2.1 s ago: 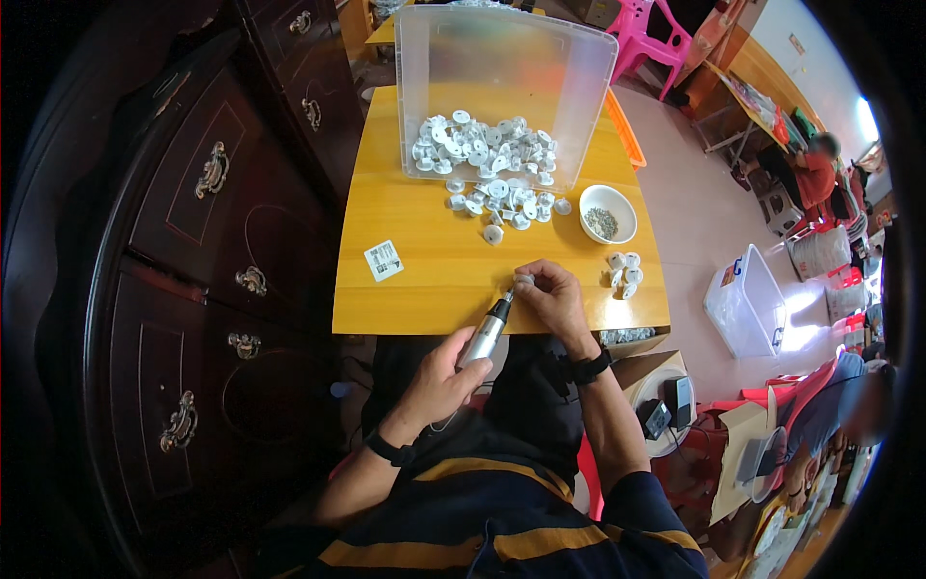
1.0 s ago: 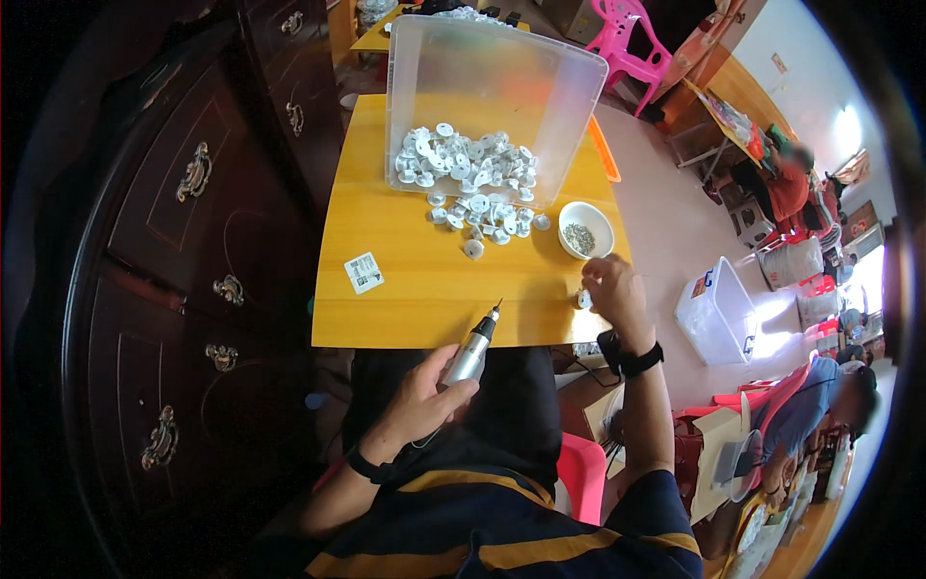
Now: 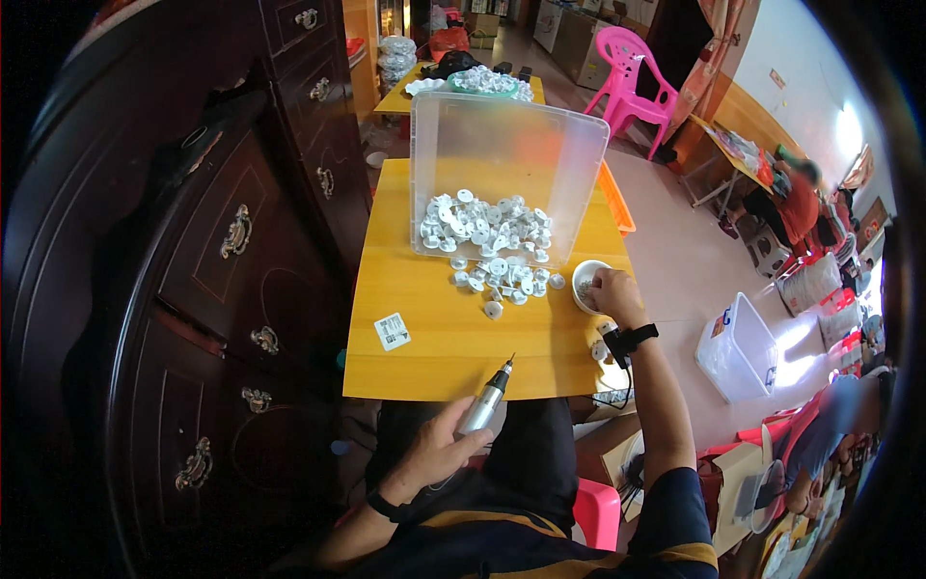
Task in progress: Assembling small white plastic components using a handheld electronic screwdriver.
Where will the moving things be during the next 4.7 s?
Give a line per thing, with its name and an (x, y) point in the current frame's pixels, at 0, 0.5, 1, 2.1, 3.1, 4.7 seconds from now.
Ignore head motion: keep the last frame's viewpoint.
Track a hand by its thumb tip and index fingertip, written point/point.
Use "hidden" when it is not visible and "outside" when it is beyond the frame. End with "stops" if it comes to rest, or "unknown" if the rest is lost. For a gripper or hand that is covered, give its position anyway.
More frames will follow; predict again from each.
silver electric screwdriver: (486, 402) (491, 398) (485, 394) (468, 392) hidden (474, 393)
tiny metal screw: hidden (575, 289) (520, 337) (496, 326) (489, 340) (502, 336)
right hand: (594, 288)/(597, 285) (576, 293)/(579, 288) (527, 336)/(530, 329) (512, 317)/(507, 310) (499, 328)/(488, 328) (509, 339)/(502, 325)

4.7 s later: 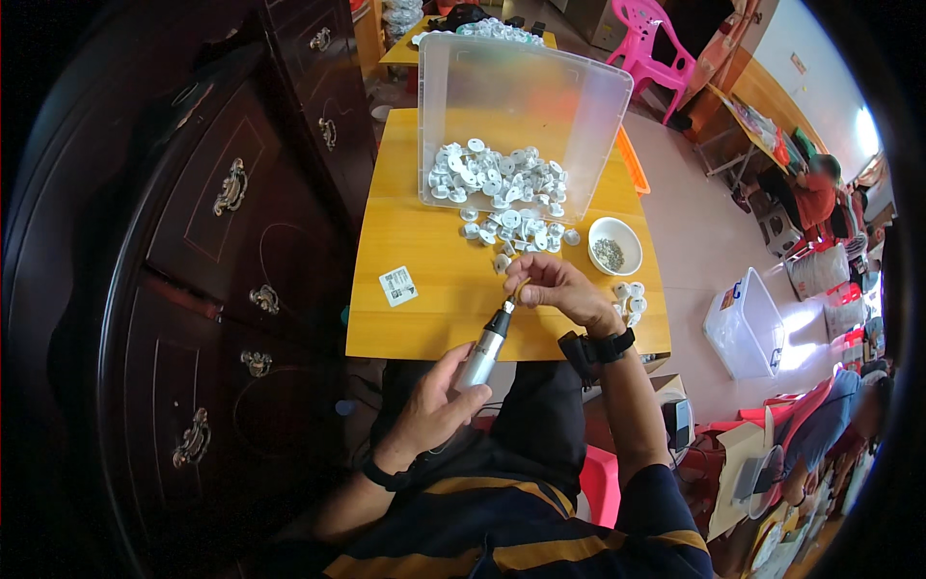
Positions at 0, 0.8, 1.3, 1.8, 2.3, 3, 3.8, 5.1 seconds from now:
silver electric screwdriver: (485, 352) (473, 346) (488, 351) (484, 351) (483, 352) (491, 348) (457, 263) (464, 282)
small white round plastic component: (501, 262) (510, 281) (523, 293) (519, 294) (519, 299) (530, 295) (578, 310) (578, 316)
left hand: (489, 391)/(483, 352) (479, 382)/(466, 345) (492, 386)/(477, 351) (491, 383)/(479, 352) (487, 381)/(484, 356) (490, 377)/(486, 348) (465, 285)/(447, 256) (471, 309)/(454, 274)
right hand: (523, 295)/(515, 281) (505, 280)/(507, 273) (517, 296)/(518, 289) (514, 297)/(516, 289) (514, 300)/(517, 293) (525, 297)/(527, 292) (581, 312)/(585, 301) (598, 251)/(599, 249)

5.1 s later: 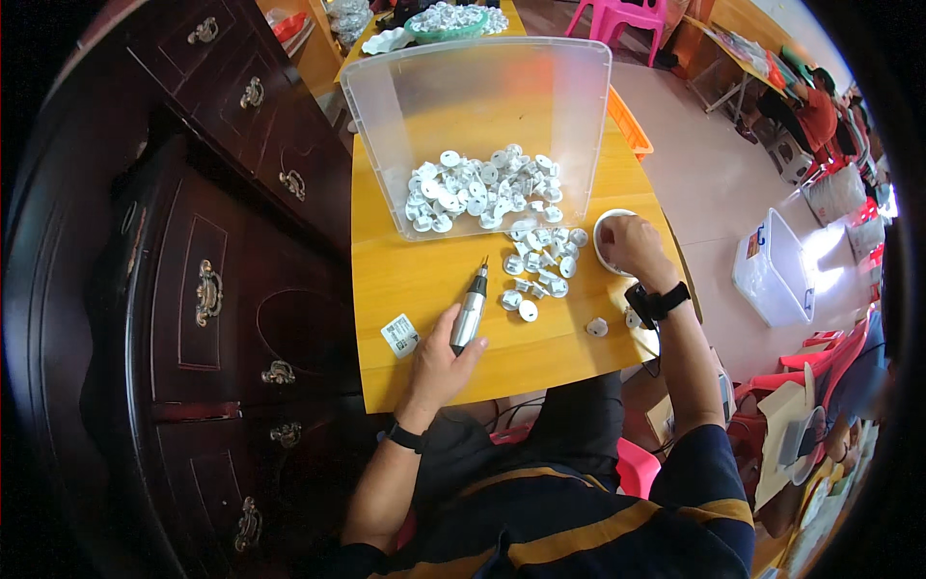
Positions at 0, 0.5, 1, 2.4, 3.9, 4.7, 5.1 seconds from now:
silver electric screwdriver: (469, 313) (467, 314) (484, 328) stops
small white round plastic component: hidden hidden hidden hidden (571, 267) (546, 276) (548, 275)
tiny metal screw: hidden hidden (573, 247) (533, 285) (538, 284) hidden hidden
left hand: (481, 340)/(457, 305) (473, 348)/(461, 311) (481, 366)/(475, 326) (488, 371)/(482, 330) stops
right hand: (607, 241)/(608, 238) (610, 232)/(611, 232) (577, 250)/(576, 251) (539, 279)/(536, 275) (569, 272)/(562, 264) (546, 279)/(543, 266) (547, 281)/(544, 266)

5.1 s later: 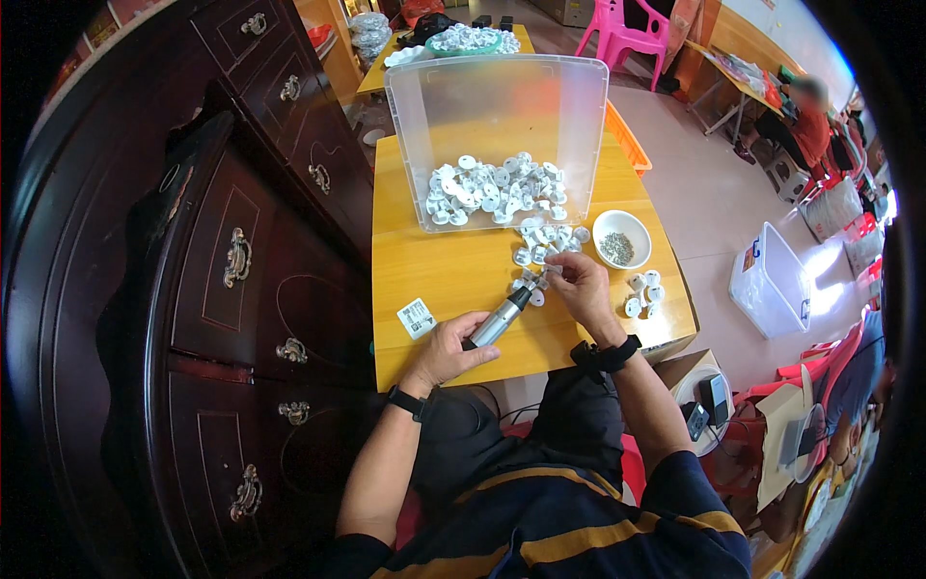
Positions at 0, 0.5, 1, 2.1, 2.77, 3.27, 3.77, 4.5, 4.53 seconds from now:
small white round plastic component: (553, 271) (555, 275) (589, 285) (604, 310) stops
tiny metal screw: hidden hidden hidden hidden (554, 252) (542, 273) stops
right hand: (552, 275)/(550, 262) (548, 274)/(547, 262) (583, 284)/(581, 275) (607, 240)/(612, 243) (562, 248)/(562, 254) (543, 262)/(544, 261) (544, 267)/(542, 259) (551, 266)/(560, 266) (551, 266)/(559, 265)

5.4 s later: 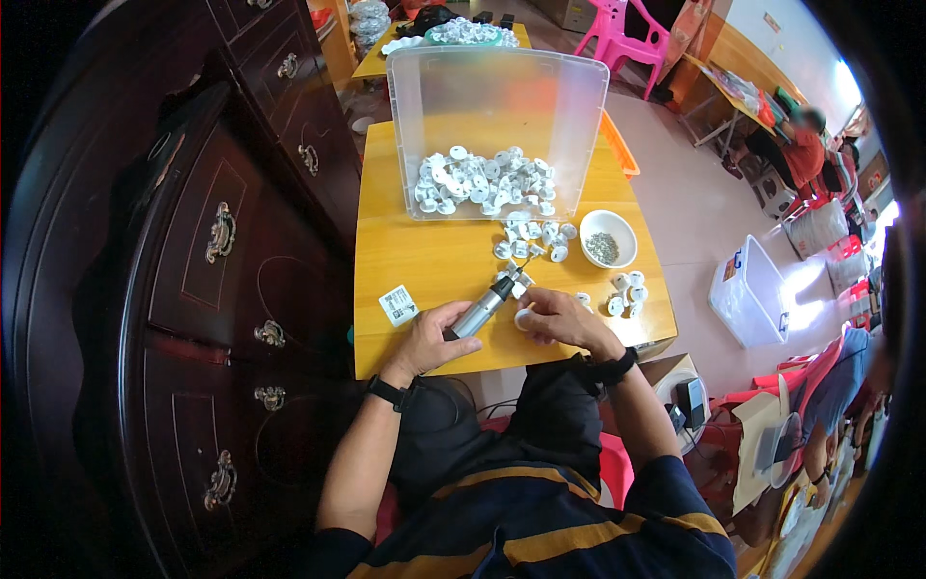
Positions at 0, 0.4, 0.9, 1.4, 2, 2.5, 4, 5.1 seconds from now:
small white round plastic component: (524, 318) (525, 278) (550, 269) (545, 274) (542, 267) (541, 268) (577, 286) (571, 283)
right hand: (523, 314)/(522, 314) (518, 278)/(520, 276) (546, 264)/(547, 262) (537, 273)/(534, 262) (535, 268)/(533, 255) (533, 271)/(532, 260) (574, 288)/(571, 279) unknown

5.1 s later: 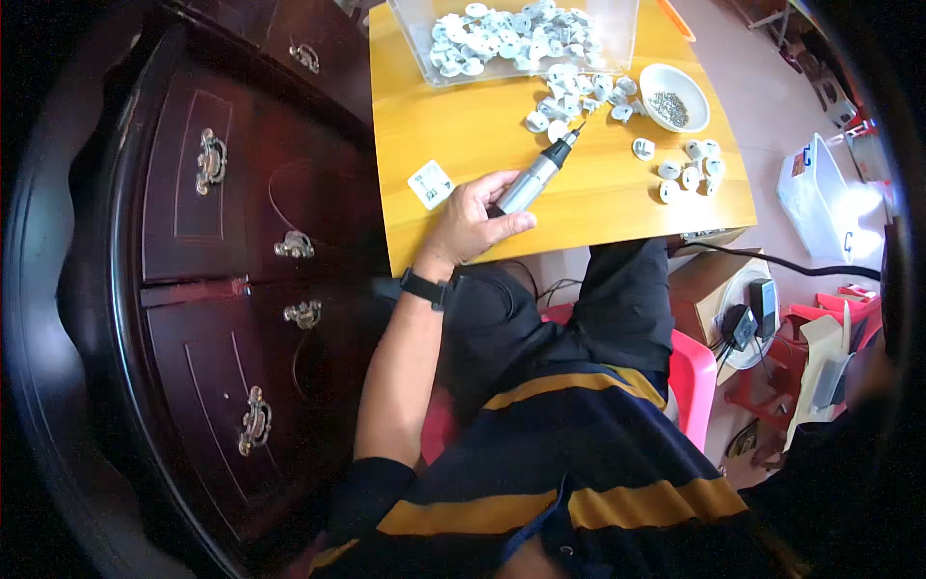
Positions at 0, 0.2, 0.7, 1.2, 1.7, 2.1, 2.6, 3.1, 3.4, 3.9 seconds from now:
silver electric screwdriver: (532, 179) (535, 180) (534, 179) (521, 205) (532, 180) (526, 186) (527, 187) (528, 188) (525, 190) (519, 189)
small white round plastic component: (642, 148) (642, 148) (642, 148) (642, 148) (642, 148) (642, 148) (642, 148) (642, 148) (642, 148) (672, 141)
left hand: (531, 218)/(524, 177) (518, 227)/(509, 190) (533, 221)/(526, 183) (522, 242)/(516, 199) (529, 222)/(522, 178) (530, 228)/(522, 188) stops

